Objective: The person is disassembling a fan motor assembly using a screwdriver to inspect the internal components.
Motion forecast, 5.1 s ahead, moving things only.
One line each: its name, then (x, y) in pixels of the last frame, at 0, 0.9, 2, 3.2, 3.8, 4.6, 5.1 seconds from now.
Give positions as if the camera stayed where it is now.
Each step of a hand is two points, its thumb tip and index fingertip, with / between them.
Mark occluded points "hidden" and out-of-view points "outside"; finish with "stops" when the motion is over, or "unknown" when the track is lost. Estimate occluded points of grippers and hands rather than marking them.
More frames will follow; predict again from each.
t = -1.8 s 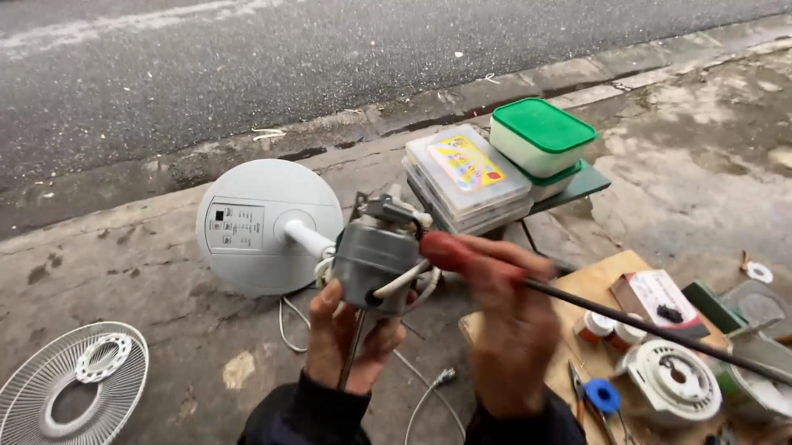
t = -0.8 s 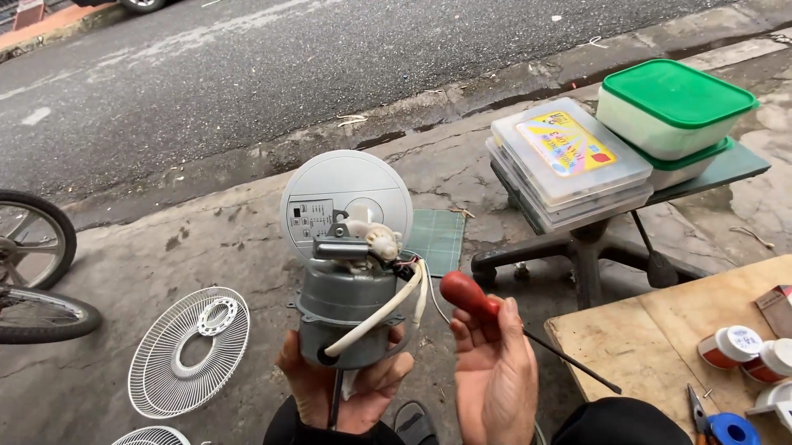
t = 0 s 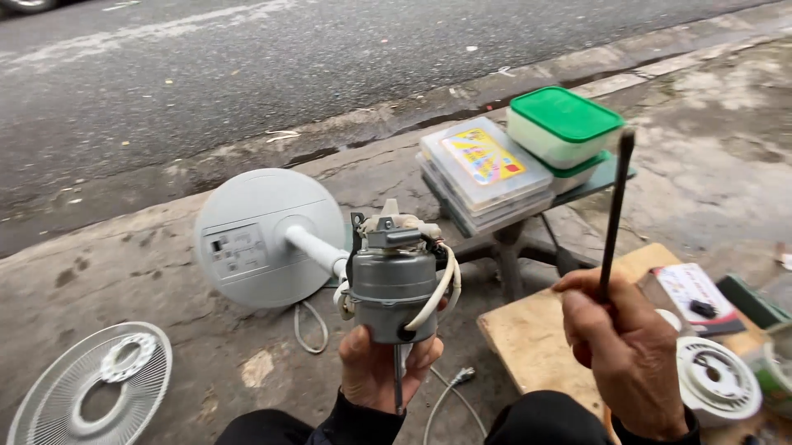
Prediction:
grey fan motor on white pedestal stand: (394, 284) (543, 324) (552, 324) (559, 341) (554, 356) (559, 361) (566, 358)
long red-handled screwdriver: (606, 272) (597, 407) outside stops
blue-handled combination pliers: hidden outside outside (601, 400) (607, 392) stops
crumpled white tissue: (403, 360) hidden (535, 374) (538, 391) (535, 404) (502, 375) hidden
left hand: (365, 330)/(423, 290) (547, 358)/(547, 346) (542, 344)/(539, 344) (559, 354)/(579, 371) (555, 343)/(565, 380) (541, 368)/(523, 356) (563, 394)/(555, 338)
right hand: (571, 299)/(557, 292) (554, 411)/(550, 421) outside (581, 361)/(581, 369) (583, 357)/(593, 368) (584, 350)/(578, 364) (581, 346)/(583, 366)

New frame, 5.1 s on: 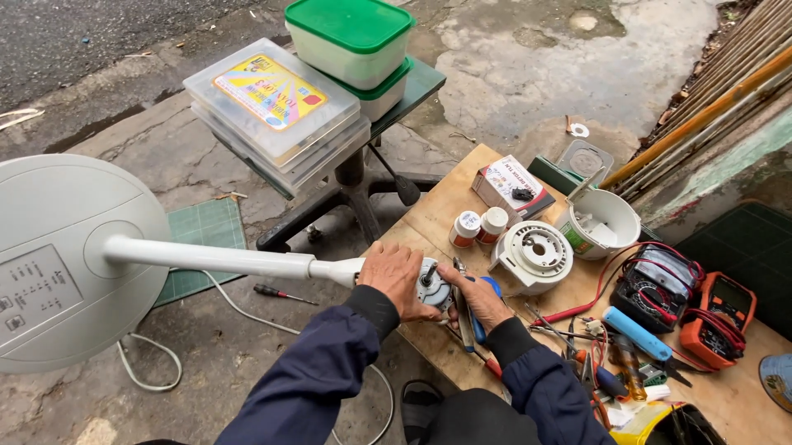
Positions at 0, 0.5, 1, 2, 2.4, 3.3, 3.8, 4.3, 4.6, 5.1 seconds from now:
grey fan motor on white pedestal stand: (428, 284) (427, 282) (420, 267) (424, 270) (423, 271) (425, 271) (422, 276) (420, 280) (420, 299) (418, 314)
blue-handled combination pliers: (469, 304) (497, 286) (434, 258) (472, 254) (447, 255) (564, 352) stops
crumpled white tissue: hidden hidden hidden hidden hidden hidden hidden (377, 353) (400, 359) hidden
left hand: (433, 319)/(414, 270) (432, 312)/(409, 269) (430, 295)/(406, 250) (430, 302)/(406, 259) (429, 302)/(405, 260) (428, 304)/(408, 256) (417, 310)/(416, 253) (393, 326)/(389, 311) (409, 318)/(399, 307) (420, 333)/(414, 322)
right hand: (436, 269)/(444, 285) (468, 283)/(481, 263) (432, 277)/(461, 235) (441, 270)/(461, 234) (442, 285)/(464, 249) (513, 336)/(528, 330) (444, 254)/(411, 285) (443, 282)/(432, 278) (444, 306)/(426, 298) (443, 321)/(421, 299)

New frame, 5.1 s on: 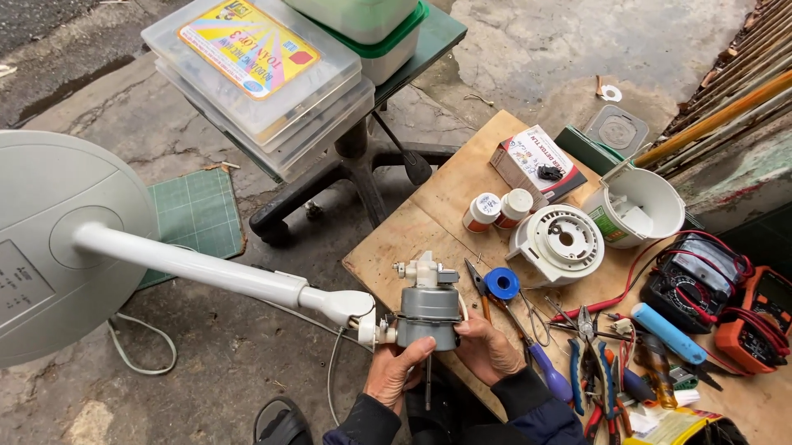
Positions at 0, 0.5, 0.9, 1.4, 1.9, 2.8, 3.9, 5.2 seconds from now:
grey fan motor on white pedestal stand: (429, 315) (422, 331) (418, 331) (418, 340) (421, 342) stops
left hand: (432, 338)/(424, 321) (420, 361)/(417, 321) (411, 360)/(408, 334) (412, 359)/(409, 335) (420, 360)/(416, 332) (422, 368)/(421, 330) (425, 369)/(422, 342) (428, 374)/(424, 338)
right hand: (459, 326)/(432, 297) (457, 314)/(452, 313) (470, 334)/(478, 326) (468, 348)/(453, 312) (451, 339)/(442, 303) (423, 335)/(442, 306) (433, 323)/(452, 304) (433, 328)/(448, 303)

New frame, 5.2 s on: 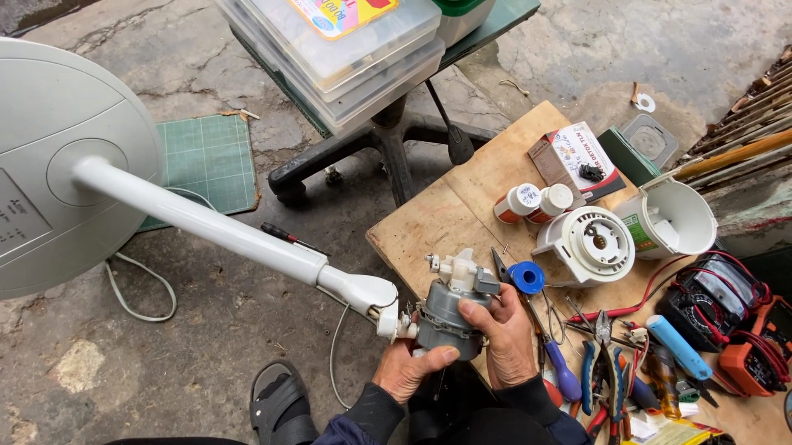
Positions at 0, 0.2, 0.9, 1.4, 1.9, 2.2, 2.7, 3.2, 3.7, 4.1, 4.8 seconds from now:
grey fan motor on white pedestal stand: (453, 318) (452, 320) (452, 311) (447, 288) (443, 278) (444, 273) (450, 278) (460, 273) (452, 279) (454, 287) (455, 297)
crumpled white tissue: hidden hidden hidden (416, 356) (404, 349) (404, 347) (414, 337) (428, 328) (418, 343) (420, 352) (425, 355)
left hand: (454, 350)/(446, 314) (452, 350)/(443, 314) (452, 334)/(447, 306) (441, 301)/(444, 306) (428, 263)/(431, 292) (432, 259)/(437, 313) (437, 243)/(448, 319) (450, 247)/(458, 308) (442, 292)/(448, 310) (447, 300)/(454, 319) (448, 306)/(441, 328)
right hand: (466, 304)/(477, 283) (464, 308)/(478, 282) (466, 294)/(473, 281) (510, 279)/(475, 284) (510, 300)/(498, 291) (507, 290)/(499, 285) (509, 282)/(498, 287) (513, 277)/(504, 281) (499, 307)/(500, 318) (493, 320)/(500, 330) (494, 332)/(498, 340)

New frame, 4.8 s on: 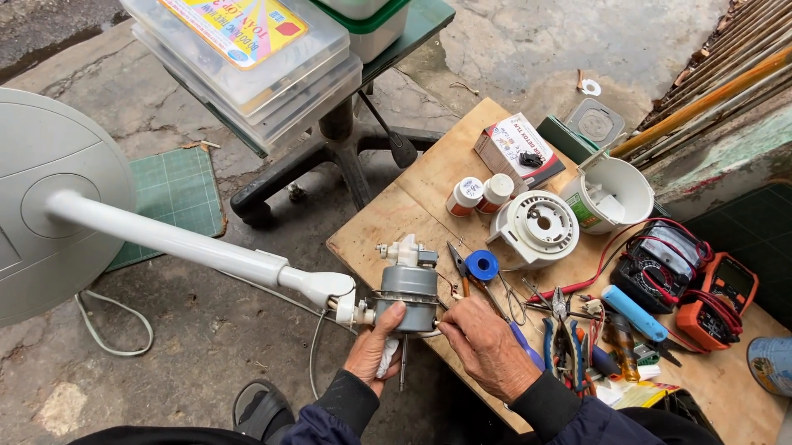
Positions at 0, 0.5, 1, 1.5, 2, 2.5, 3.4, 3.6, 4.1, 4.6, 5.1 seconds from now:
crumpled white tissue: (387, 356) (386, 359) (383, 363) (386, 365) (390, 363) (383, 365) (387, 369) (389, 367) (390, 370) (390, 375) (389, 377)
left hand: (404, 306)/(402, 328) (406, 312)/(409, 320) (403, 315)/(404, 321) (407, 320)/(408, 325) (410, 321)/(410, 329) (402, 322)/(403, 330) (409, 329)/(408, 335) (410, 328)/(408, 334) (411, 336)/(408, 344) (411, 343)/(403, 355) (412, 341)/(407, 350)
right hand: (444, 325)/(450, 332) (442, 328)/(447, 334) (444, 336)/(445, 332) (451, 339)/(455, 343) (448, 340)/(448, 338) (480, 313)/(466, 304) (443, 339)/(454, 353) (444, 337)/(452, 347) (452, 348)/(458, 351) (441, 343)/(454, 356) (442, 346)/(450, 351)

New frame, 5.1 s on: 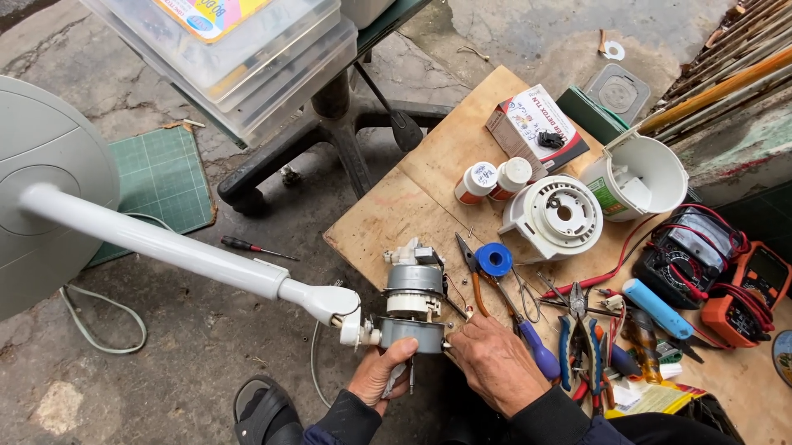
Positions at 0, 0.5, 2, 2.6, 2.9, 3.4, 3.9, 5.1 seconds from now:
right hand: (450, 348)/(459, 353) (453, 341)/(447, 345) (391, 275)/(448, 251) (392, 279)/(443, 253) (392, 279)/(444, 254) (393, 272)/(442, 250) (393, 270)/(442, 245) (397, 260)/(438, 242)

